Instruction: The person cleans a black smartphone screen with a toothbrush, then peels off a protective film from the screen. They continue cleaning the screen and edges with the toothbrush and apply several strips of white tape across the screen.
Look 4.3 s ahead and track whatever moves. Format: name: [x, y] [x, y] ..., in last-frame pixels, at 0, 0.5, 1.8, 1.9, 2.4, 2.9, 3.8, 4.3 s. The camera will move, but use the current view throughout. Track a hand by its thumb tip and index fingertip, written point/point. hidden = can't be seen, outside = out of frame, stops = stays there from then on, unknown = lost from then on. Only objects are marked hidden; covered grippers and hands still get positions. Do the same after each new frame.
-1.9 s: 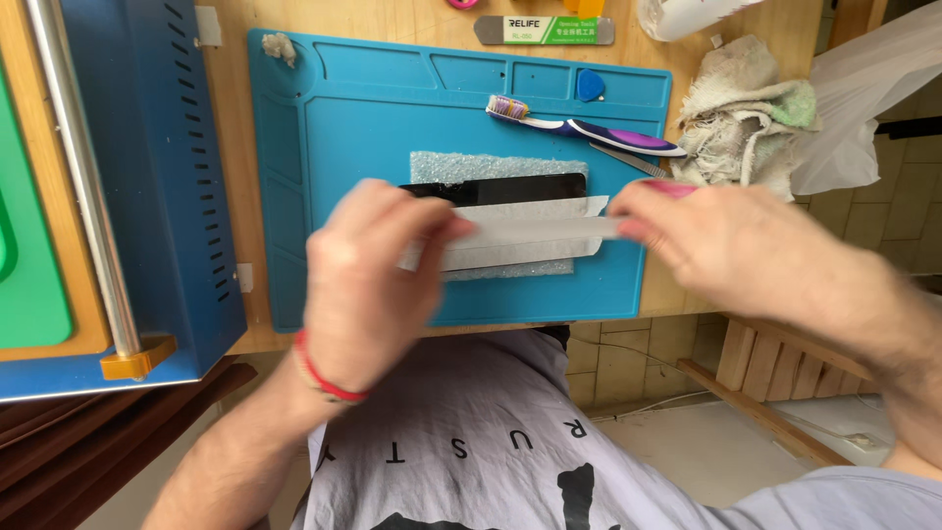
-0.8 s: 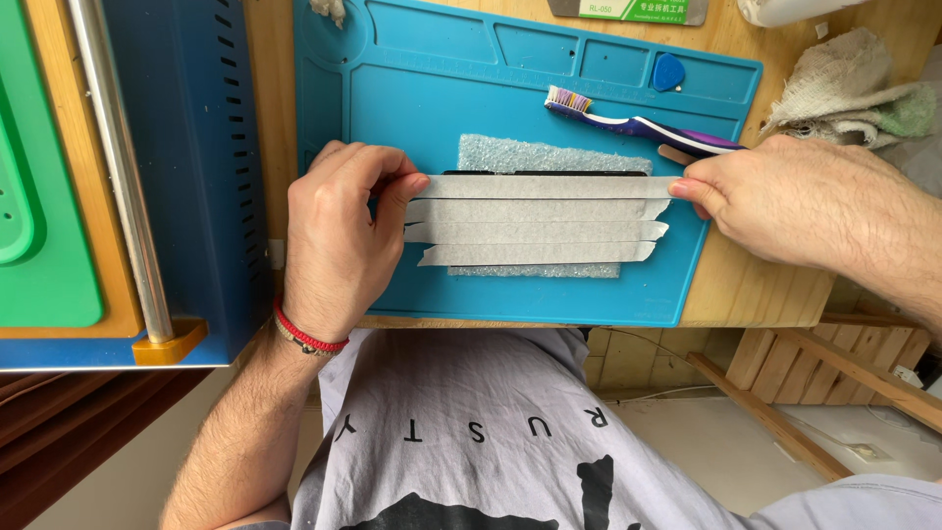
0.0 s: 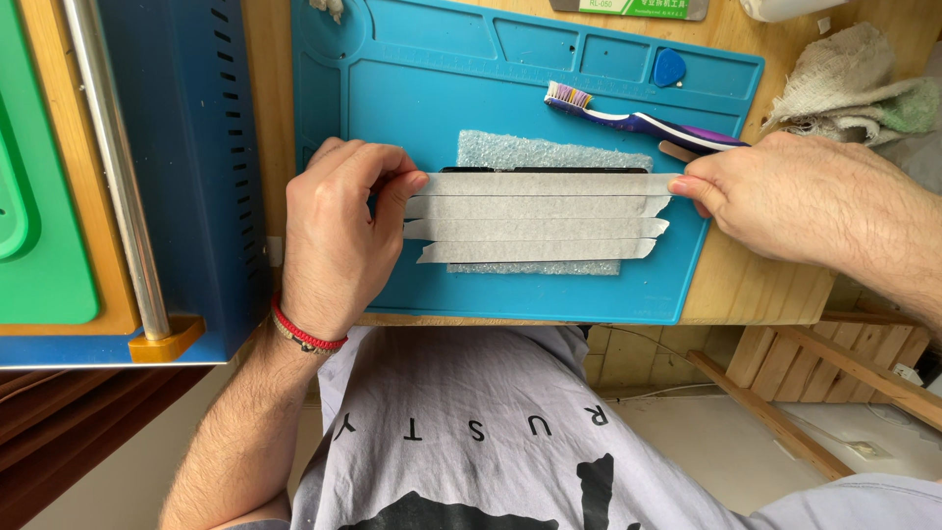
roll of white tape with pink core: hidden hidden hidden hidden [780, 241] [789, 213] hidden hidden
left hand: [414, 165]/[407, 188] [412, 165]/[406, 186] [669, 173]/[674, 174] [671, 173]/[669, 178] [672, 176]/[660, 183] [751, 278]/[727, 237] [389, 164]/[414, 175] [412, 161]/[410, 129]
right hand: [681, 179]/[724, 219] [681, 181]/[718, 215] [707, 183]/[707, 204] [708, 192]/[715, 224] [746, 274]/[715, 290] [719, 241]/[734, 131] [714, 173]/[694, 197] [693, 180]/[737, 228]

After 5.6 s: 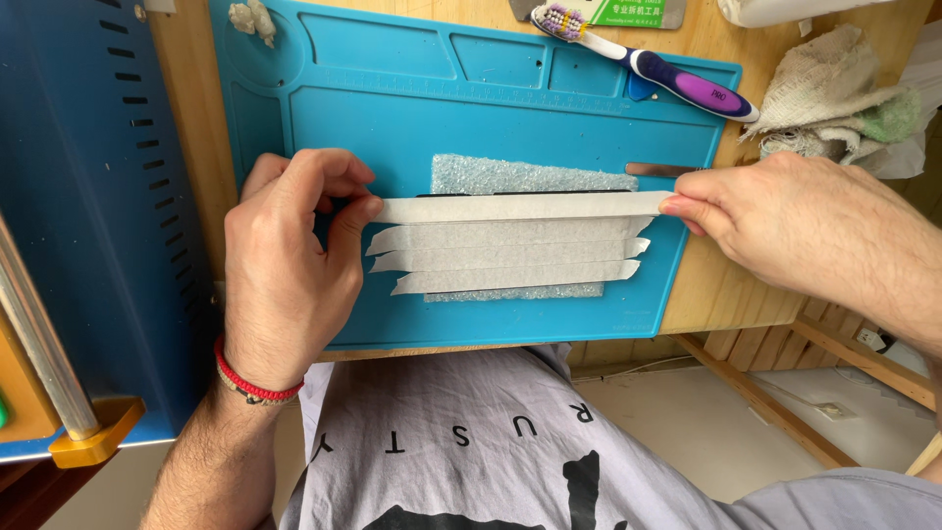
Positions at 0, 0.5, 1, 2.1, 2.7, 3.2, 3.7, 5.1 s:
roll of white tape with pink core: hidden hidden hidden hidden hidden hidden [767, 204] [825, 224]
strip of white tape: [520, 206] [520, 205] [520, 206] [518, 202] [524, 202] [510, 196] [501, 198] [532, 216]
left hand: [355, 198]/[367, 188] [363, 193]/[373, 185] [362, 192]/[372, 175] [371, 192]/[372, 169] [372, 190]/[383, 172] [635, 192]/[648, 198] [650, 186]/[630, 197] [527, 362]/[449, 203]
right hand: [671, 208]/[715, 235] [669, 204]/[702, 230] [669, 208]/[697, 226] [660, 206]/[686, 213] [655, 200]/[681, 219] [668, 204]/[698, 214] [711, 221]/[698, 233] [536, 330]/[620, 197]

